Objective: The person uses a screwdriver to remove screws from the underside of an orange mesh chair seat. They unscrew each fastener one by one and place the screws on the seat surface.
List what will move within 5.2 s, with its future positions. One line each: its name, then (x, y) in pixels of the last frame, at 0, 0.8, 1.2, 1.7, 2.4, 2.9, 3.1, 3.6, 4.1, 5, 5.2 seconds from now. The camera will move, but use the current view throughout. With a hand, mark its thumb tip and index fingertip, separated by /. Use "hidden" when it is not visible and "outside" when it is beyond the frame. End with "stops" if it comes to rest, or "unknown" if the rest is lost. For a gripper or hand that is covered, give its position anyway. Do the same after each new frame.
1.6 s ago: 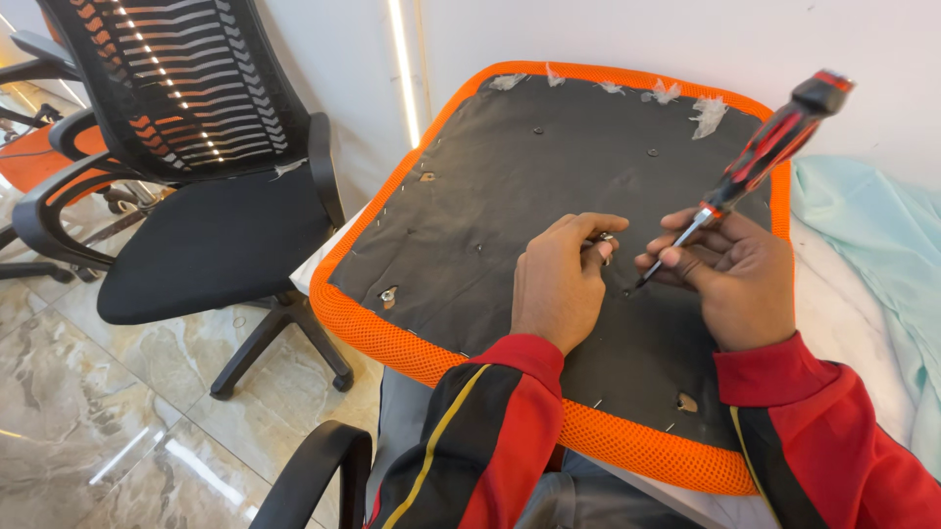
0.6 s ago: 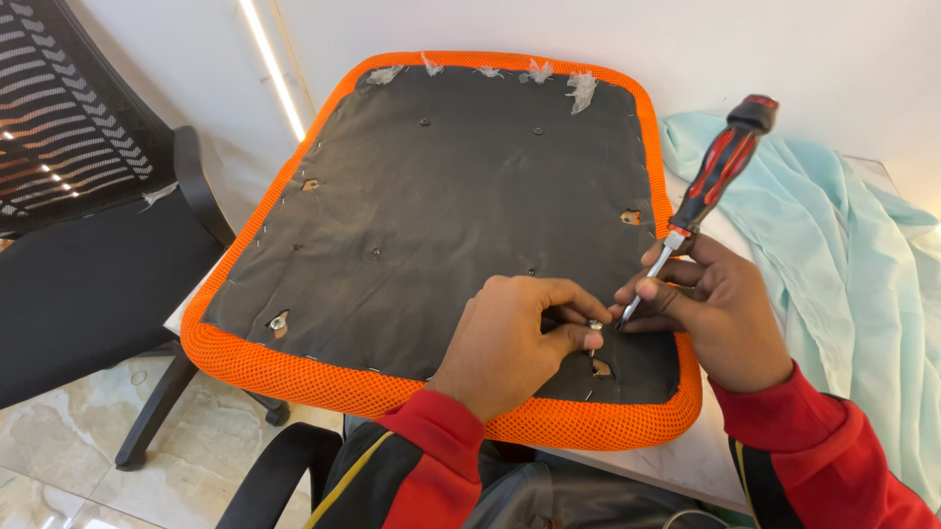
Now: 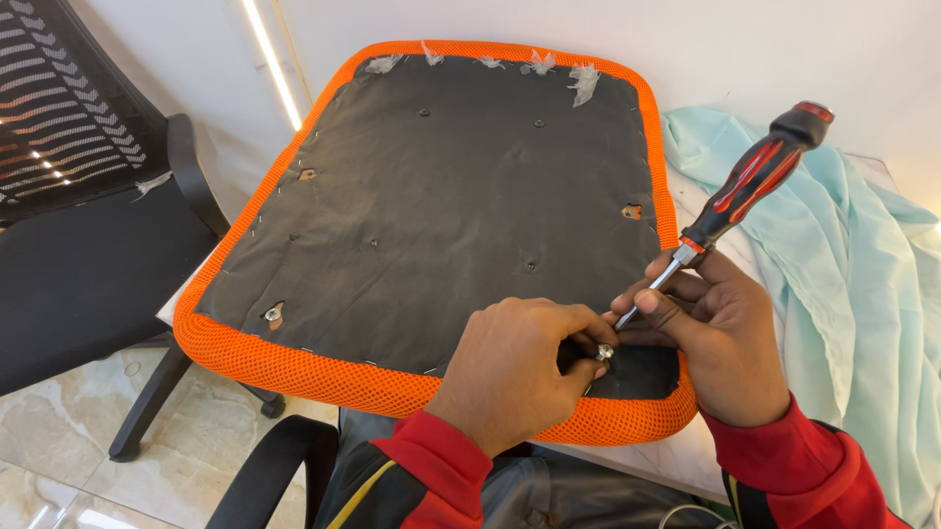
red and black screwdriver: (728, 206) (667, 200) (624, 156) (587, 155) (617, 164) (515, 152) (533, 148) (511, 162) (470, 176) (458, 178) (475, 179)
small silver screw: (604, 353) (456, 258) (361, 235) (373, 254) (446, 308) (437, 313) (447, 314) (454, 312) stops
orange mesh chair seat: (456, 220) (456, 220) (456, 220) (466, 228) (519, 270) (533, 269) stops
left hand: (601, 363)/(609, 343) (461, 271)/(463, 253) (359, 246)/(361, 229) (364, 252)/(363, 246) (430, 319)/(435, 306) (436, 326)/(440, 307) (442, 327)/(444, 305) (451, 326)/(447, 298) (451, 330)/(447, 306) (450, 327)/(455, 309) (453, 335)/(452, 256)
right hand: (644, 291)/(651, 274) (605, 284)/(614, 261) (559, 239)/(571, 217) (551, 249)/(551, 223) (584, 250)/(589, 231) (467, 240)/(474, 215) (476, 240)/(485, 214) (468, 262)/(471, 231) (453, 277)/(458, 251) (459, 278)/(448, 261) (452, 281)/(458, 261)

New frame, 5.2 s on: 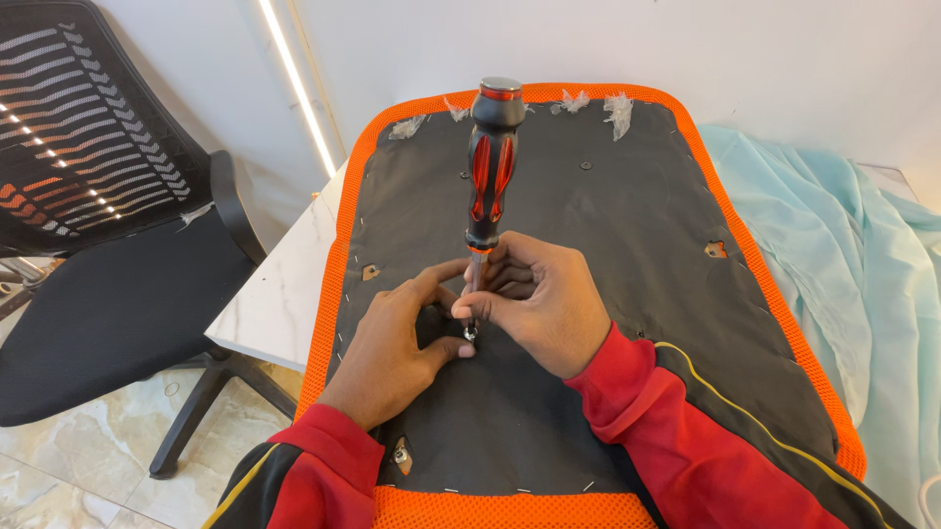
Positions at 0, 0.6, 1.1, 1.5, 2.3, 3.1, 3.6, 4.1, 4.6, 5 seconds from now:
red and black screwdriver: (487, 201) (495, 204) (469, 203) (492, 208) (479, 203) (457, 206) (456, 208) (480, 192) (475, 181) (513, 177)
small silver screw: (469, 332) (467, 335) (469, 336) (466, 335) (470, 335) (473, 338) (469, 337) (470, 336) (485, 314) (481, 313)
orange mesh chair seat: (545, 285) (545, 285) (545, 285) (545, 285) (545, 285) (545, 285) (545, 285) (547, 292) (574, 280) (574, 281)
left hand: (468, 351)/(466, 275) (460, 341)/(465, 265) (474, 359)/(471, 255) (469, 347)/(451, 247) (464, 347)/(475, 303) (479, 354)/(469, 293) (478, 355)/(464, 303) (479, 351)/(462, 307) (498, 332)/(477, 291) (487, 328)/(482, 277)
right hand: (466, 299)/(471, 279) (475, 298)/(455, 280) (470, 300)/(463, 281) (467, 293)/(447, 281) (468, 296)/(458, 275) (460, 309)/(456, 291) (458, 310)/(446, 282) (475, 291)/(464, 276) (472, 279)/(482, 262) (483, 273)/(483, 256)

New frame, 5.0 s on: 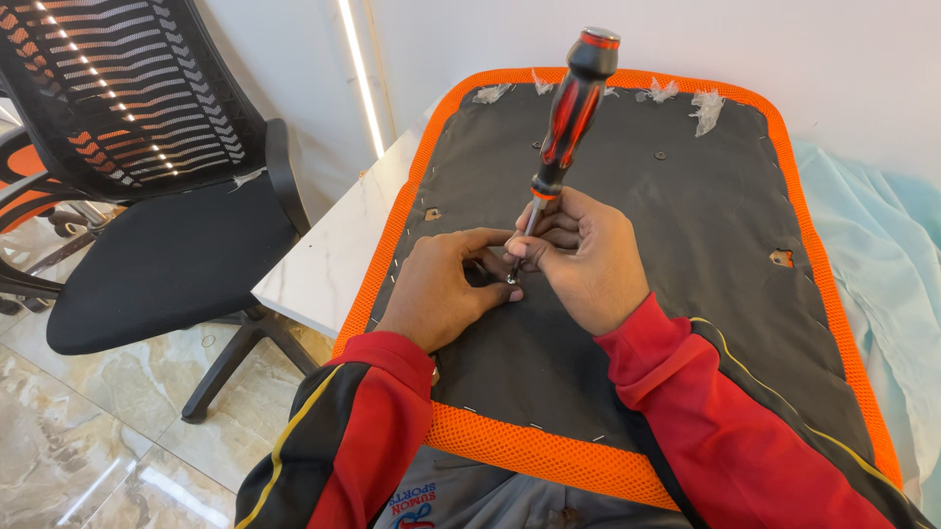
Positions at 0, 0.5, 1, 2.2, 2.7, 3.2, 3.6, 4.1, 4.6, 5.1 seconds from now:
red and black screwdriver: (557, 150) (537, 153) (558, 150) (532, 150) (553, 150) (540, 150) (546, 153) (539, 152) (531, 156) (542, 153)

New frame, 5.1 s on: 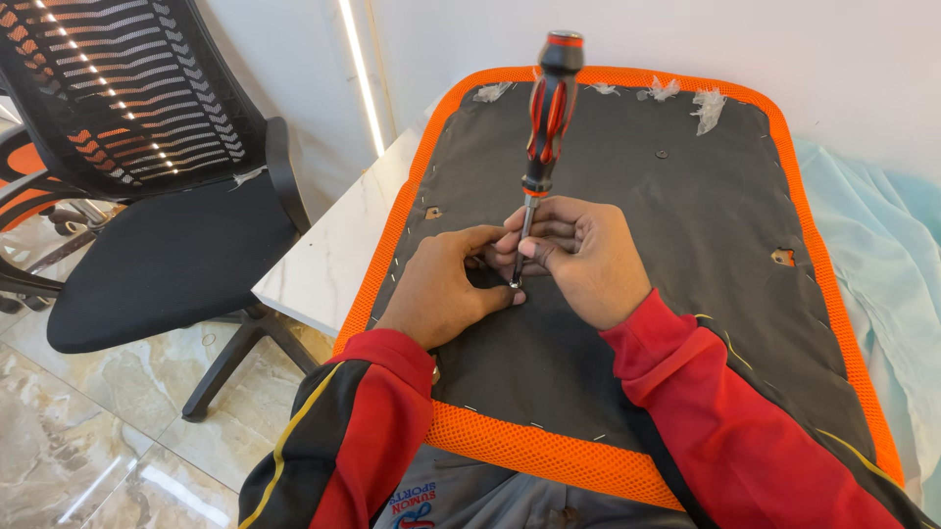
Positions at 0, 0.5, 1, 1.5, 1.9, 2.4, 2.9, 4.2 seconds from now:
red and black screwdriver: (543, 151) (527, 162) (523, 152) (556, 154) (554, 155) (557, 157) (534, 158) (544, 165)
right hand: (522, 242)/(510, 221) (511, 255)/(515, 241) (516, 250)/(512, 223) (521, 246)/(517, 227) (522, 239)/(514, 218) (521, 242)/(523, 224) (517, 250)/(510, 234) (525, 243)/(515, 225)

